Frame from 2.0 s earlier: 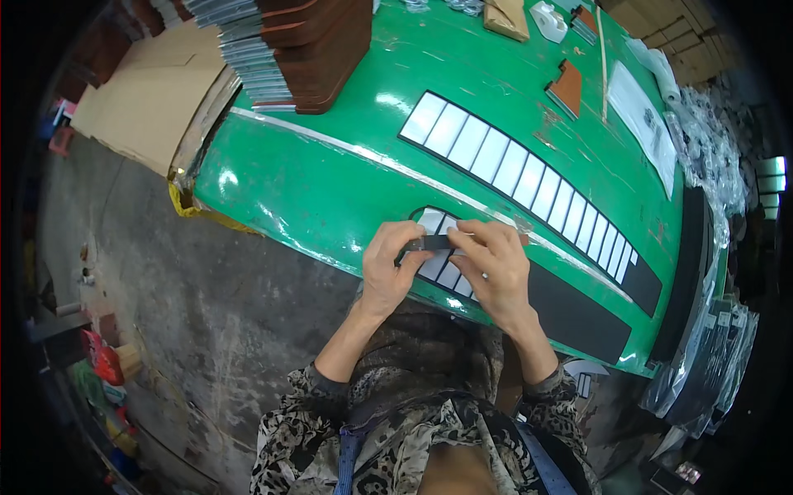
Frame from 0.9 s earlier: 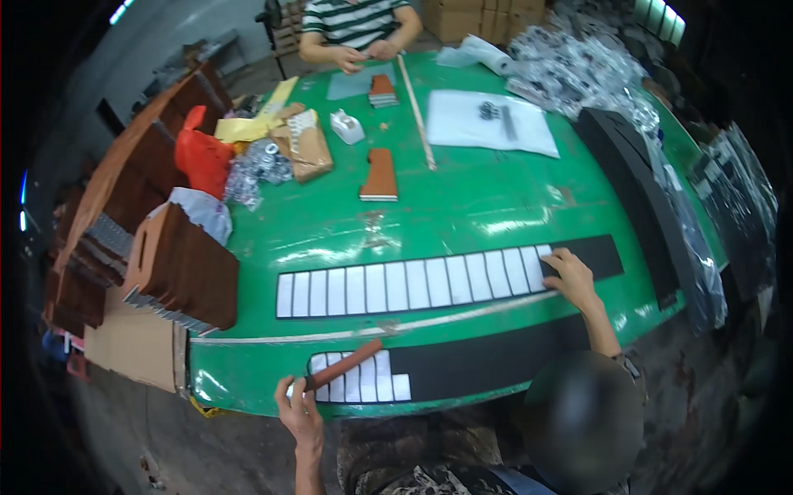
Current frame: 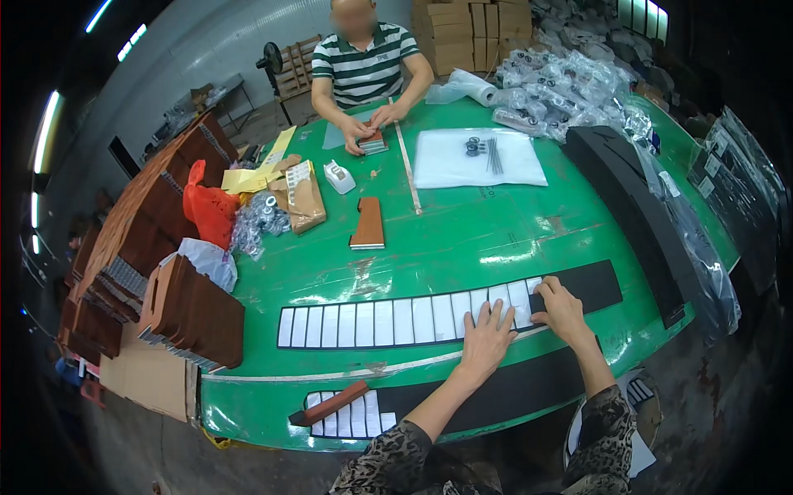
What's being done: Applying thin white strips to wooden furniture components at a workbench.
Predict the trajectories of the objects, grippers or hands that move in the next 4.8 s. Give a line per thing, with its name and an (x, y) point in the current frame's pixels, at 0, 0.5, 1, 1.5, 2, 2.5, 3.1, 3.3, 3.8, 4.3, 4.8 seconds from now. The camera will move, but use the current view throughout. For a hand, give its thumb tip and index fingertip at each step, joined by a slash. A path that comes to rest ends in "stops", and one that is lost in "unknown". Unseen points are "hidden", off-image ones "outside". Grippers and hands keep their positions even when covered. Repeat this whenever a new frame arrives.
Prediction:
small black adhesive pad: (537, 303) (547, 303) (521, 346) (424, 430) (384, 451) (369, 386) (368, 388) (368, 388) (370, 389) (367, 384) (361, 389)
left hand: (512, 333)/(511, 308) (511, 333)/(511, 308) (496, 348)/(491, 325) (424, 440)/(415, 425) (383, 460)/(373, 445) (359, 417)/(351, 400) stops
right hand: (534, 321)/(538, 294) (539, 309)/(554, 293) (515, 354)/(524, 341) (434, 436)/(426, 420) (394, 453)/(384, 443) (380, 392)/(364, 380) (381, 390)/(365, 381) (381, 392)/(364, 381) (385, 392)/(366, 382) (383, 390)/(368, 373) (372, 395)/(360, 383)

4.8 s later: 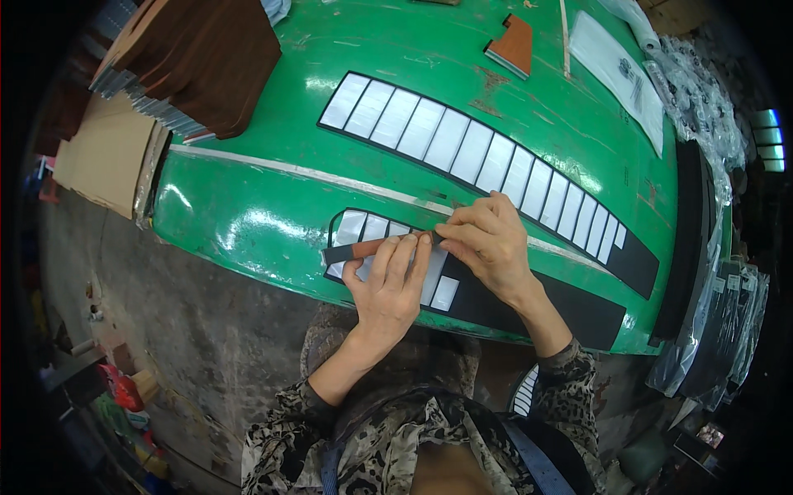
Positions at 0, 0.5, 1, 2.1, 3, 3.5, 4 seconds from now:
brown wood-grain furniture foot: (385, 245) (390, 239) (384, 241) (525, 53) (518, 43) stops
brown wood-grain furniture foot: hidden hidden hidden hidden (408, 198) (366, 258) (369, 246)
left hand: (410, 267)/(422, 241) (411, 259)/(433, 238) (404, 257)/(426, 231) (205, 94)/(179, 59) (323, 244)/(345, 246) (331, 282)/(316, 263) (341, 266)/(323, 253)
right hand: (446, 249)/(445, 229) (466, 251)/(457, 226) (458, 253)/(453, 223) (542, 72)/(544, 67) (478, 188)/(483, 128) (465, 265)/(475, 240) (461, 270)/(465, 266)

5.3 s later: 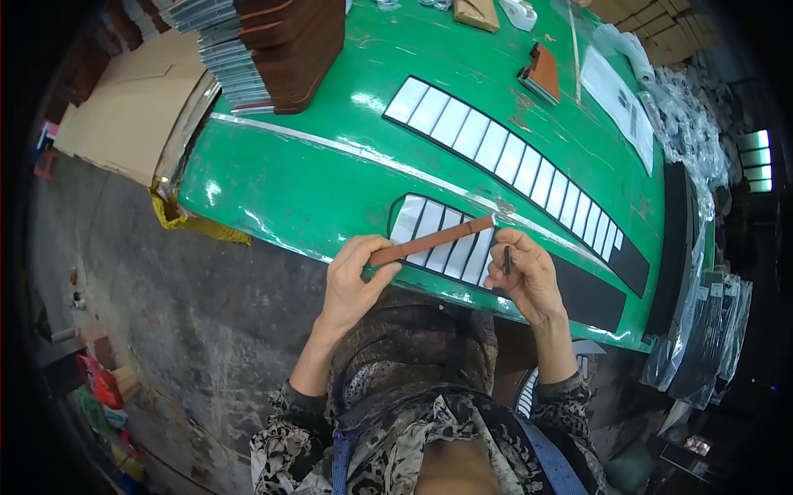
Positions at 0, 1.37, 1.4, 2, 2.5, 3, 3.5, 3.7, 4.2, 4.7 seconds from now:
brown wood-grain furniture foot: (432, 240) (434, 215) (434, 216) (439, 217) (439, 217) (412, 233) (411, 233) (410, 233) (410, 232) (428, 230)
small black adhesive pad: (507, 260) (497, 255) (491, 257) (455, 302) (439, 270) (422, 236) (406, 235) stops
left hand: (391, 263)/(387, 238) (384, 245)/(372, 216) (386, 242)/(372, 214) (440, 299)/(449, 290) (426, 334)/(441, 326) (393, 245)/(390, 223) unknown
right hand: (513, 245)/(497, 236) (506, 247)/(504, 233) (499, 249)/(498, 234) (464, 305)/(459, 283) (451, 333)/(445, 314) (427, 250)/(425, 224) (418, 247)/(413, 225) (418, 246)/(413, 224) (417, 246)/(412, 225) (431, 246)/(427, 209)

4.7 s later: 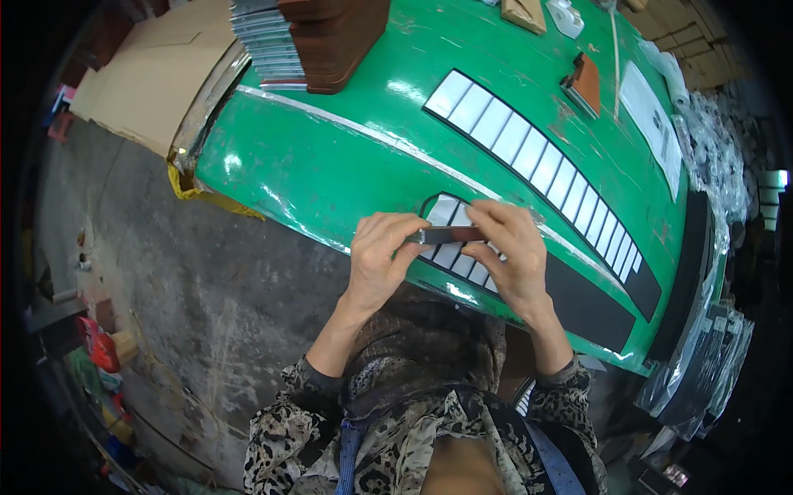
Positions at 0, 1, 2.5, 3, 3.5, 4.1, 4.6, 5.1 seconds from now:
small black adhesive pad: (436, 235) (427, 231) (427, 231) (429, 229) (426, 241) (426, 241) (421, 235) (418, 227)
small black adhesive pad: hidden (626, 272) (563, 263) (527, 243) (518, 245) (514, 244) (510, 241) (506, 237)
left hand: (419, 244)/(421, 224) (389, 231)/(404, 214) (491, 275)/(509, 261) (483, 254)/(493, 240) (484, 261)/(495, 248) (483, 258)/(495, 249) (481, 252)/(493, 242) (476, 249)/(489, 236)
right hand: (465, 250)/(468, 213) (617, 280)/(628, 266) (555, 278)/(567, 258) (519, 258)/(530, 235) (517, 259)/(523, 236) (515, 257)/(519, 235) (515, 262)/(527, 223) (509, 252)/(520, 227)

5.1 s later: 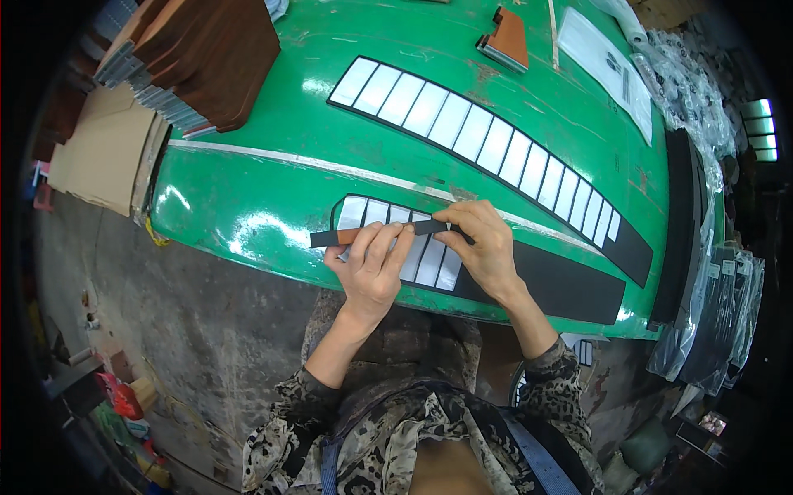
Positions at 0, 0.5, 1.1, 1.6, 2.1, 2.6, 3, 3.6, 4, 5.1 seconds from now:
brown wood-grain furniture foot: (380, 233) (370, 236) (377, 232) (411, 153) (520, 33) stops
brown wood-grain furniture foot: hidden hidden (139, 13) (139, 13) (139, 13) (154, 9) (249, 23) (380, 306) (388, 231) (392, 233)
small black adhesive pad: (323, 239) (324, 241) (321, 233) (341, 179) hidden hidden hidden hidden hidden hidden
small black adhesive pad: (429, 226) (427, 225) (424, 223) (424, 90) hidden hidden hidden hidden hidden hidden
small black adhesive pad: hidden hidden hidden hidden hidden hidden hidden hidden (458, 232) (438, 259)
left hand: (399, 246)/(407, 230) (395, 249)/(406, 231) (383, 257)/(402, 235) (363, 204)/(367, 187) (202, 121)/(191, 90) (155, 22)/(129, 17) (201, 64)/(230, 46) (325, 312)/(327, 284) (350, 252)/(343, 236) (355, 255)/(344, 227)
right hand: (438, 242)/(440, 213) (434, 253)/(419, 220) (432, 245)/(442, 212) (438, 213)/(447, 167) (536, 49)/(538, 45) (553, 85)/(548, 77) (530, 170)/(535, 134) (447, 301)/(459, 271) (461, 249)/(466, 231) (441, 266)/(424, 244)

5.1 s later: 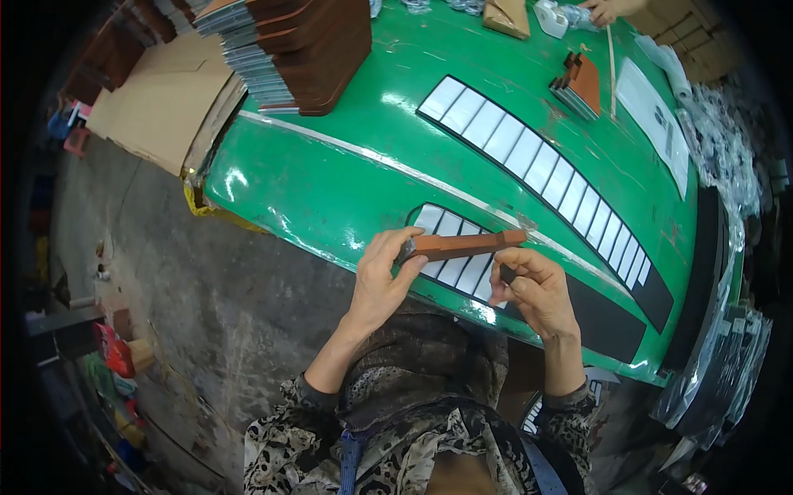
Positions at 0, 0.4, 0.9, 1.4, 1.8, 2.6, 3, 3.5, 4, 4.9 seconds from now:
brown wood-grain furniture foot: (466, 244) (437, 255) (439, 259) (439, 258) (438, 258) (460, 246) (458, 249) (446, 245) (467, 246) (455, 255)
small black adhesive pad: (507, 273) (452, 252) (437, 260) (437, 260) (435, 260) (408, 250) (402, 257) (391, 248) (415, 244) (403, 249)
small black adhesive pad: hidden hidden hidden hidden hidden hidden (636, 288) (632, 292) (649, 295) (510, 264)
left hand: (424, 259)/(419, 231) (428, 267)/(422, 245) (430, 274)/(427, 251) (430, 275)/(426, 252) (430, 273)/(427, 252) (395, 253)/(406, 241) (389, 261)/(400, 248) (382, 253)/(388, 237) (400, 250)/(407, 233) (462, 276)/(475, 256)
right hand: (508, 280)/(496, 258) (458, 267)/(454, 242) (452, 271)/(444, 247) (449, 270)/(442, 248) (450, 272)/(442, 247) (501, 293)/(506, 272) (633, 290)/(642, 276) (629, 295)/(639, 291) (639, 290)/(647, 288) (497, 278)/(512, 255)

